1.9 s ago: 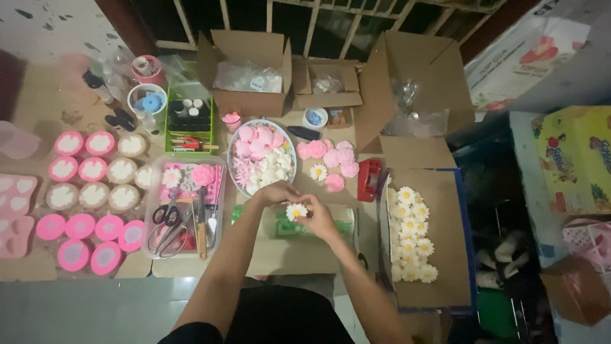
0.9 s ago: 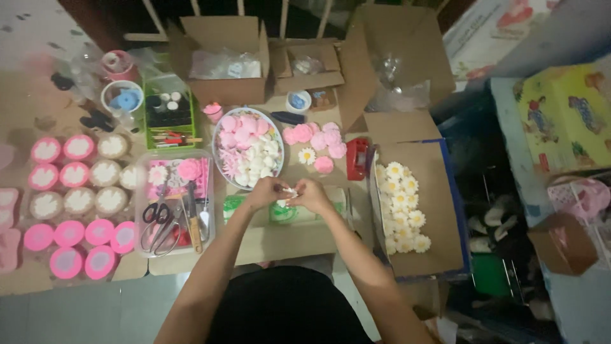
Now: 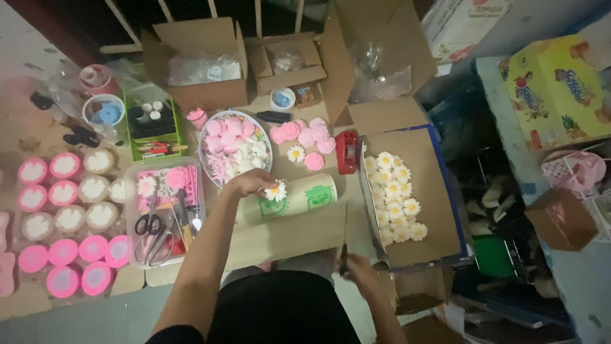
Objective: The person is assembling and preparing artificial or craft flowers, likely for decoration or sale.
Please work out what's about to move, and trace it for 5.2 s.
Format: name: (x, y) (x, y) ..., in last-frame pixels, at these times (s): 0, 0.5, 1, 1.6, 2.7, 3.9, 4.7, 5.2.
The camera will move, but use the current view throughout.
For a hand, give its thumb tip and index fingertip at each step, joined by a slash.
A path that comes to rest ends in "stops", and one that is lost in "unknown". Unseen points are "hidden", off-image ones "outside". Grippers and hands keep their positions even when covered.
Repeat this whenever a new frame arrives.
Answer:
white daisy with yellow center: (276, 191) (276, 193) (273, 191) (272, 184) (265, 173) (349, 160) (412, 168) (432, 170)
large black-handled scissors: (345, 256) (309, 244) (332, 211) (323, 218) (271, 217) (350, 223) stops
left hand: (278, 185)/(276, 187) (278, 186)/(276, 187) (275, 187)/(274, 186) (272, 180)/(271, 182) (263, 168)/(264, 170) (341, 147)/(349, 152) (433, 159)/(430, 166) (460, 157)/(444, 175)
right hand: (346, 258)/(339, 259) (321, 243)/(304, 262) (327, 221)/(338, 217) (337, 233)/(343, 219) (272, 232)/(285, 229) (358, 187)/(361, 178) (403, 162)/(401, 151) (424, 161)/(423, 150)

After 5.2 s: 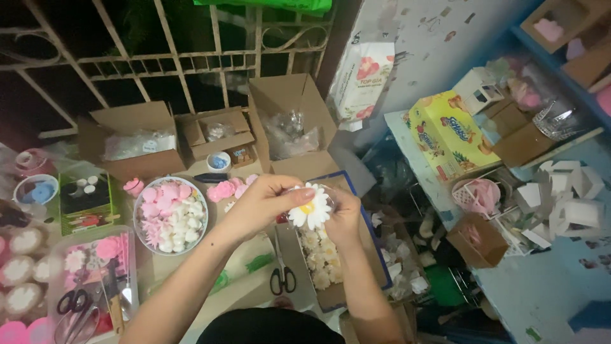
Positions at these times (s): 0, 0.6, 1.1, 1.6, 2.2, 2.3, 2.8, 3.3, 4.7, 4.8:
white daisy with yellow center: (309, 207) (306, 224) (292, 228) (282, 204) (286, 204) (287, 204) (288, 216) (279, 221) (292, 213) (293, 214)
left hand: (310, 193)/(309, 209) (301, 203)/(311, 225) (289, 215)/(300, 218) (284, 204)/(286, 195) (281, 202)/(287, 196) (283, 203)/(287, 194) (282, 213)/(283, 193) (278, 222)/(272, 188) (290, 220)/(288, 205) (290, 222)/(289, 206)
right hand: (312, 201)/(310, 192) (310, 216)/(318, 205) (308, 221)/(304, 209) (303, 206)/(306, 204) (298, 198)/(301, 191) (292, 199)/(299, 191) (286, 207)/(288, 194) (297, 227)/(300, 204) (310, 195)/(318, 193) (311, 193)/(318, 191)

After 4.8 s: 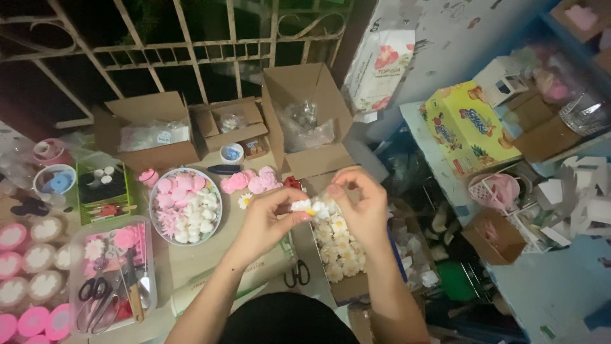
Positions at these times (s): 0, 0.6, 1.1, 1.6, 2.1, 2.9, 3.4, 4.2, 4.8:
white daisy with yellow center: (312, 208) (316, 209) (313, 208) (303, 199) (310, 206) (315, 208) (320, 220) (377, 201) (358, 230)
left hand: (309, 217)/(307, 201) (312, 213)/(310, 200) (313, 212)/(300, 176) (299, 201)/(300, 185) (307, 206)/(306, 193) (312, 209)/(315, 194) (318, 223)/(322, 206) (379, 203)/(372, 199) (246, 244)/(246, 243)
right hand: (330, 187)/(338, 186) (323, 187)/(323, 186) (320, 201)/(316, 192) (336, 199)/(332, 195) (330, 203)/(332, 202) (323, 195)/(324, 195) (324, 202)/(306, 212) (382, 206)/(378, 198) (356, 230)/(357, 230)

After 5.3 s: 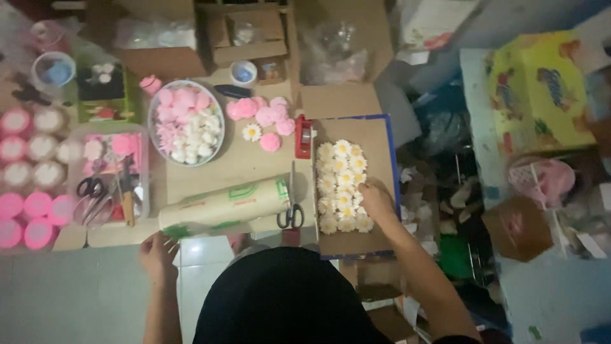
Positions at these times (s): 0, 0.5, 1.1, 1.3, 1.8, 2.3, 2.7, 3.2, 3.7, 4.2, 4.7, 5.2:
white daisy with yellow center: (252, 133) (252, 133) (252, 133) (252, 133) (252, 133) (252, 133) (245, 124) (250, 124) (189, 156) (189, 160) (191, 160) (195, 162)
green-printed roll of cling film: (225, 206) (221, 206) (231, 181) (232, 182) (232, 182) (238, 184) (230, 185) (220, 160) (237, 167) stops
left hand: (158, 232)/(158, 233) (157, 223)/(161, 221) (171, 182)/(159, 164) (175, 181)/(162, 159) (168, 182)/(153, 158) (186, 165)/(186, 162) (168, 176)/(171, 174) (160, 158)/(162, 158) (169, 146)/(169, 142) (168, 138)/(173, 137) (173, 140)/(177, 140) (179, 145)/(185, 147)
right hand: (362, 202)/(363, 194) (275, 194)/(278, 188) (282, 168)/(287, 158) (277, 169)/(282, 162) (199, 169)/(201, 165) (202, 170)/(205, 167) (244, 122)/(236, 111) (239, 128)/(244, 116) (178, 148)/(177, 144) (179, 129)/(174, 151) (179, 166)/(178, 141) (182, 165)/(178, 151)

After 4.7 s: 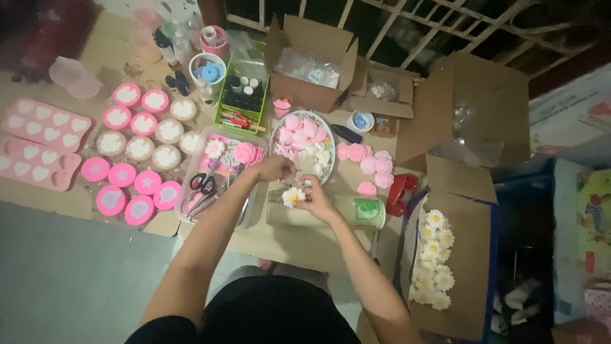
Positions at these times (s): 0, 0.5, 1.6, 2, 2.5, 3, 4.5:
white daisy with yellow center: (293, 197) (294, 198) (292, 204) (295, 204) (295, 200) (293, 198) (359, 188)
large black-handled scissors: (375, 260) (375, 260) (375, 267) (378, 307) (362, 222) (354, 221) (379, 271)
left hand: (289, 176)/(291, 176) (293, 181)/(295, 184) (294, 199)/(291, 201) (295, 201)/(294, 200) (295, 198)/(292, 191) (291, 194)/(291, 188) (354, 182)/(365, 184)
right hand: (293, 205)/(298, 181) (294, 205)/(293, 189) (365, 279)/(380, 274) (368, 321)/(378, 313) (376, 237)/(380, 209) (371, 233)/(372, 213) (370, 278)/(375, 287)

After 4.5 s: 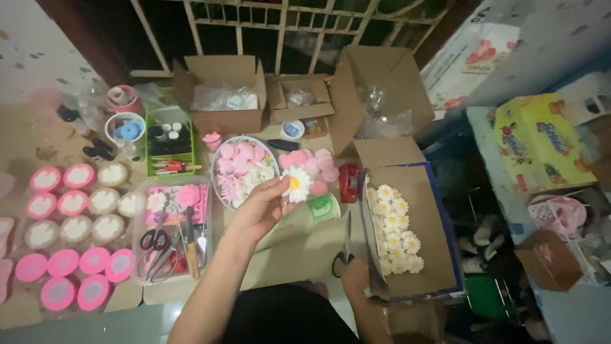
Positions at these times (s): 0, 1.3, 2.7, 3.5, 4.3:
white daisy with yellow center: (296, 183) (322, 207) (303, 190) (308, 193) (317, 202)
large black-handled scissors: (346, 252) (349, 293) stops
left hand: (284, 179)/(295, 178) (315, 203)/(321, 203) (306, 197)/(300, 182) (310, 199)/(309, 183) (316, 208)/(324, 190)
right hand: (344, 262)/(352, 269) (326, 205)/(333, 200) (324, 201)/(331, 193) (320, 183)/(322, 179) (320, 204)/(315, 204)

